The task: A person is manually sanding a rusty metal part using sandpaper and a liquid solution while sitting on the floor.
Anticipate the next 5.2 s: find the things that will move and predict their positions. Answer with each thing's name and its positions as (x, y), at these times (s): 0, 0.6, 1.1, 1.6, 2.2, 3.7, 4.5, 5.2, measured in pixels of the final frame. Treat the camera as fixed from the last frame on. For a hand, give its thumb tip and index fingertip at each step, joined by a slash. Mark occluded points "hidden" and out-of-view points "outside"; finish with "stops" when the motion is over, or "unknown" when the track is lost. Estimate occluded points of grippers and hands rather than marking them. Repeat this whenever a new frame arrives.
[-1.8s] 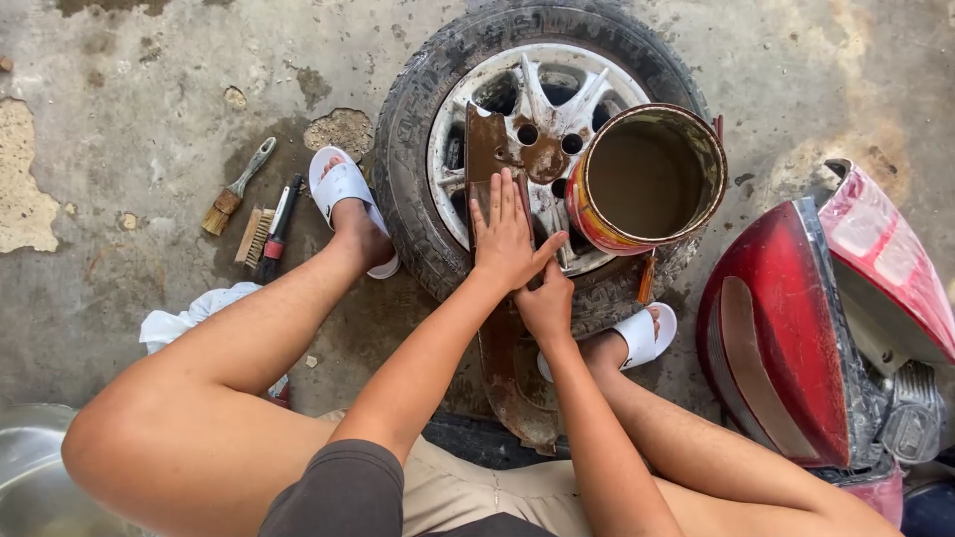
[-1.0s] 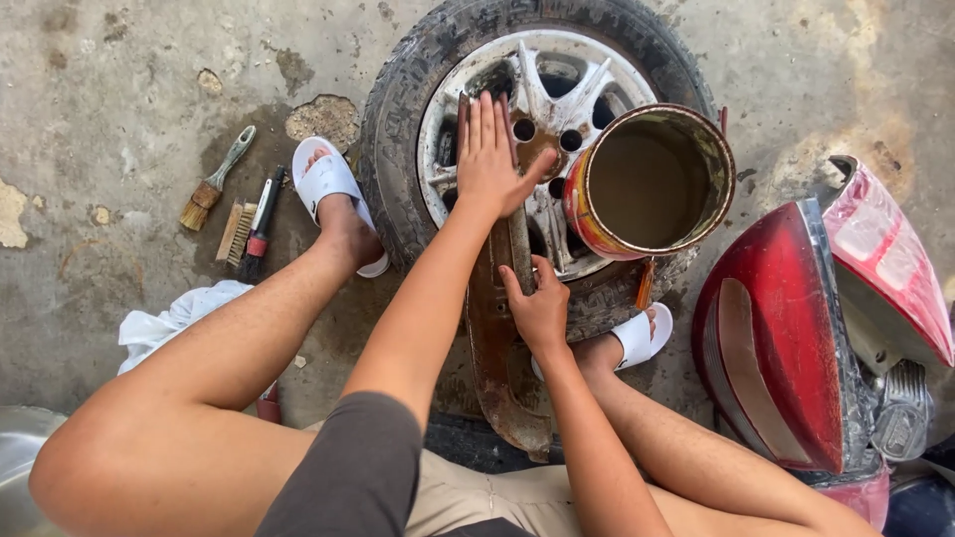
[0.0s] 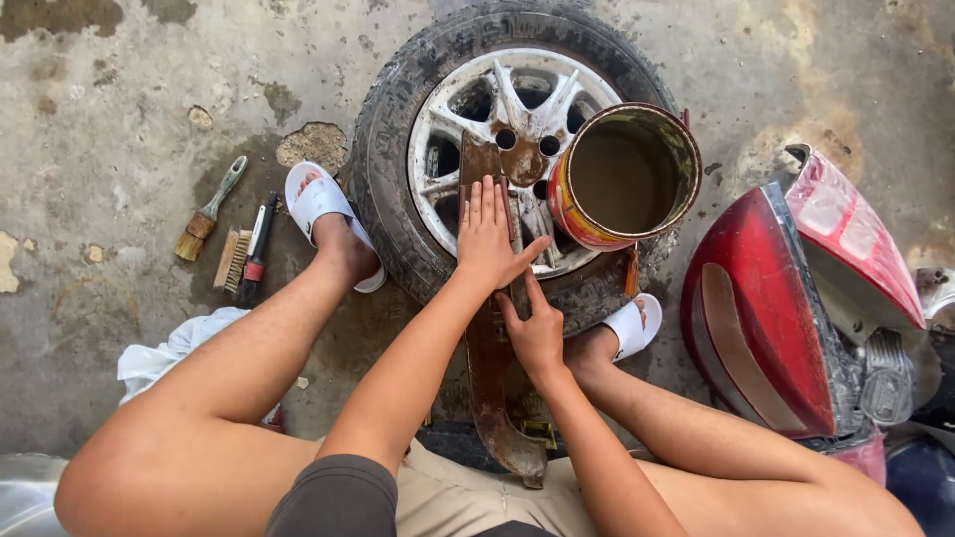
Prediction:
long rusty metal part with curved end: (489, 309) (489, 299) (491, 296) (491, 290) (494, 287) (491, 293) (495, 284) (493, 285)
folded reddish-brown sandpaper: (483, 207) (483, 194) (482, 188) (483, 184) (484, 185) (492, 200) (491, 178) (482, 204)
left hand: (550, 240)/(498, 185) (536, 215)/(494, 173) (531, 208)/(487, 168) (531, 206)/(492, 164) (536, 210)/(493, 165) (545, 242)/(509, 183) (542, 195)/(506, 162) (517, 218)/(498, 184)

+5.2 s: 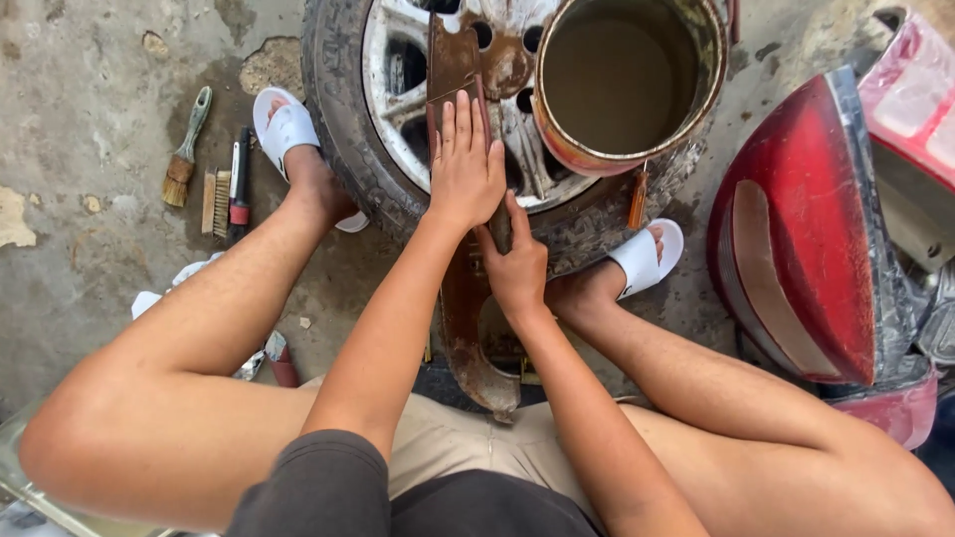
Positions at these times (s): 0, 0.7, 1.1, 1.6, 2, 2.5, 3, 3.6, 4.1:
long rusty metal part with curved end: (467, 221) (474, 203) (470, 224) (470, 238) (472, 252) (476, 246) (484, 249) (484, 233) (477, 232)
folded reddish-brown sandpaper: (457, 124) (465, 49) (463, 102) (464, 111) (473, 121) (476, 188) (477, 140) (487, 120) (479, 136)
left hand: (498, 138)/(474, 96) (499, 74)/(484, 29) (499, 124)/(483, 79) (501, 136)/(484, 89) (506, 140)/(489, 98) (513, 211)/(500, 165) (504, 162)/(493, 115) (521, 143)/(506, 95) (527, 162)/(502, 112)
right hand: (482, 227)/(513, 191) (482, 224)/(515, 189) (478, 232)/(511, 198) (478, 231)/(513, 193) (480, 245)/(515, 210) (625, 37)/(644, 56) (506, 141)/(507, 159) (485, 235)/(523, 228) (489, 240)/(519, 236)

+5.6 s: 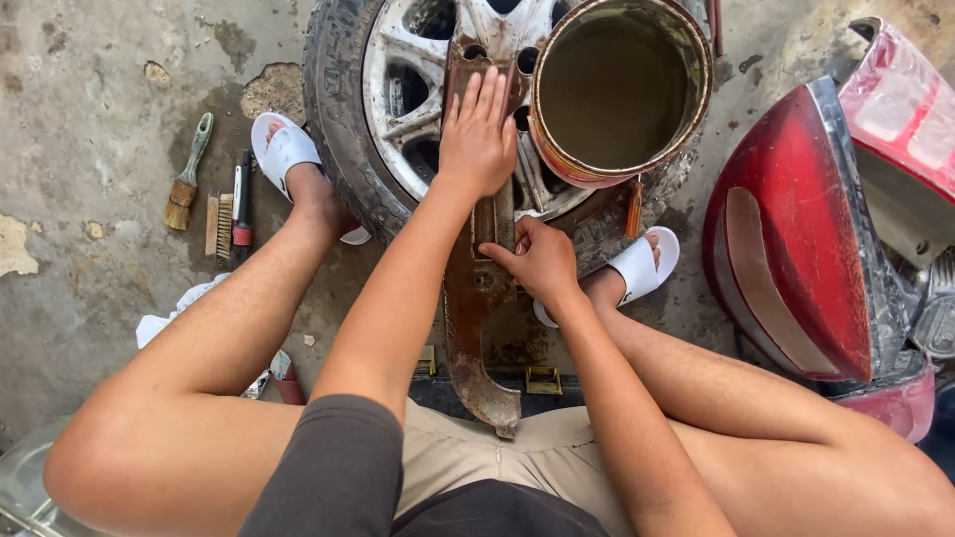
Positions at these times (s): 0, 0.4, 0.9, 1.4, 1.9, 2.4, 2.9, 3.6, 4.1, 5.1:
folded reddish-brown sandpaper: (482, 98) (482, 99) (484, 87) (480, 90) (477, 110) (468, 85) (473, 59) (468, 209) (470, 128) (475, 98)
left hand: (510, 121)/(497, 76) (511, 120)/(499, 73) (513, 111)/(499, 65) (511, 117)/(498, 69) (520, 134)/(489, 90) (515, 107)/(477, 64) (525, 78)/(482, 30) (524, 237)/(479, 189) (526, 139)/(472, 100) (529, 116)/(479, 74)
right hand: (486, 250)/(522, 255) (485, 251)/(521, 255) (485, 250)/(524, 255) (485, 251)/(522, 256) (485, 252)/(518, 257) (486, 250)/(523, 257) (486, 242)/(525, 252) (511, 241)/(521, 259) (494, 257)/(520, 255) (493, 247)/(522, 249)

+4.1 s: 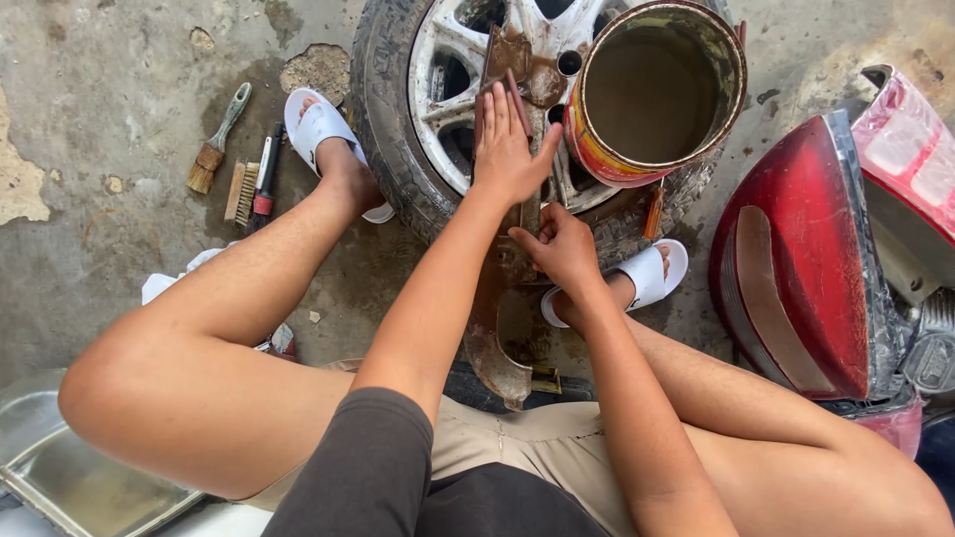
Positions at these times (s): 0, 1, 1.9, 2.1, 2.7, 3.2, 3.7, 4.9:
long rusty metal part with curved end: (506, 224) (511, 211) (511, 208) (509, 207) (514, 205) (506, 200) (506, 198) (492, 231)
folded reddish-brown sandpaper: (503, 112) (510, 84) (512, 68) (510, 92) (512, 63) (505, 124) (502, 167) (479, 131)
left hand: (557, 126)/(508, 87) (561, 105)/(516, 63) (559, 82)/(518, 46) (561, 114)/(518, 74) (562, 77)/(512, 40) (552, 142)/(511, 105) (548, 205)/(510, 154) (537, 156)/(483, 122)
right hand: (515, 235)/(541, 235) (516, 225)/(544, 230) (516, 225)/(546, 230) (517, 222)/(546, 228) (518, 221)/(546, 226) (526, 223)/(546, 223) (533, 216)/(544, 211) (515, 229)/(536, 227)

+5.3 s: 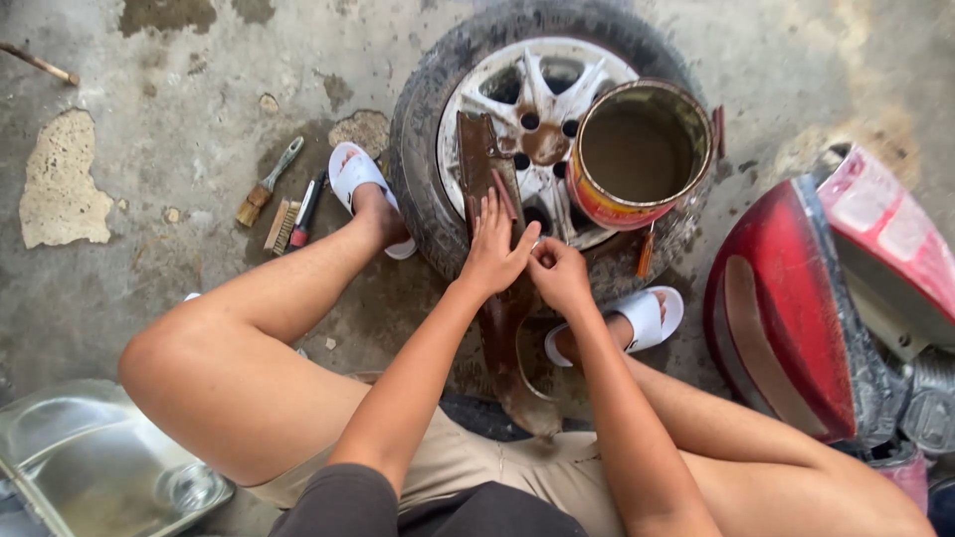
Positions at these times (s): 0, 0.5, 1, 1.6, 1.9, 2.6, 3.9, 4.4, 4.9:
long rusty metal part with curved end: (503, 276) (511, 272) (510, 259) (513, 255) (515, 253) (518, 240) stops
folded reddish-brown sandpaper: (492, 204) (451, 237) (485, 227) (490, 208) (484, 208) (486, 176) (485, 213) (485, 218) (484, 228)
left hand: (540, 225)/(503, 192) (479, 258)/(468, 221) (514, 268)/(511, 228) (501, 235)/(516, 231) (503, 218)/(508, 209) (500, 190)/(494, 150) (505, 226)/(503, 185) (504, 232)/(504, 192) (501, 242)/(506, 203)
right hand: (529, 262)/(533, 263) (527, 247)/(532, 266) (517, 256)/(521, 230) (520, 266)/(526, 230) (524, 267)/(531, 235) (525, 270)/(533, 236) (528, 261)/(535, 228) stops

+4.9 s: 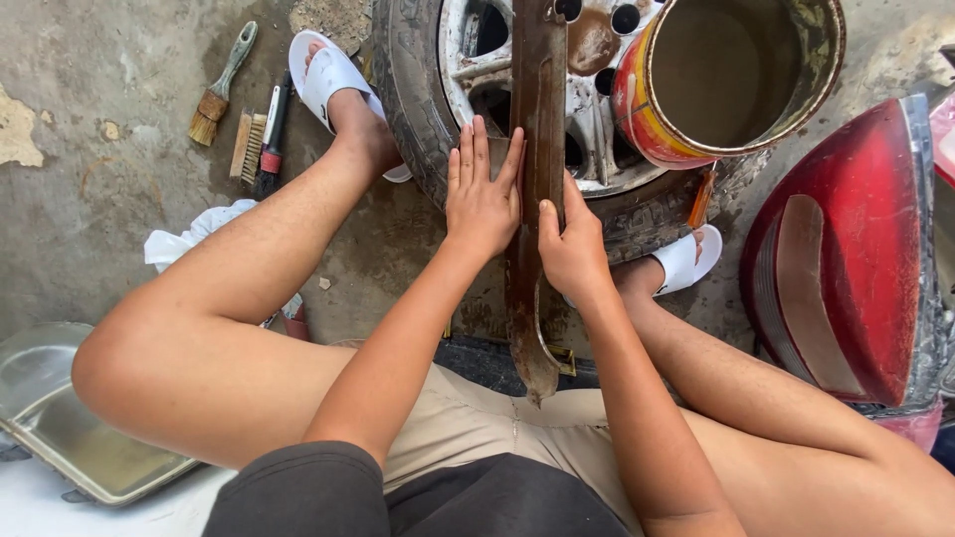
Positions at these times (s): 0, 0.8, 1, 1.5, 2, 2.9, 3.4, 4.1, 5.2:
long rusty metal part with curved end: (537, 175) (543, 173) (546, 173) (549, 168) (545, 162) (548, 160) (542, 155) (542, 166) (558, 164)
folded reddish-brown sandpaper: (491, 161) (494, 144) (494, 141) (495, 146) (505, 155) (510, 126) (503, 179) (495, 212) (516, 184)
left hand: (510, 179)/(519, 129) (517, 159)/(521, 107) (517, 158)/(518, 105) (510, 158)/(520, 104) (511, 165)/(504, 161) (512, 130)/(490, 128) (501, 177)/(483, 177) (538, 268)/(515, 212) (534, 222)/(544, 190)
right hand: (547, 202)/(558, 160) (552, 200)/(558, 158) (556, 199)/(558, 164) (555, 180)/(587, 161) (550, 174)/(575, 160) (555, 170)/(574, 157) (560, 172)/(575, 161) (559, 194)/(555, 171) (524, 275)/(543, 238)

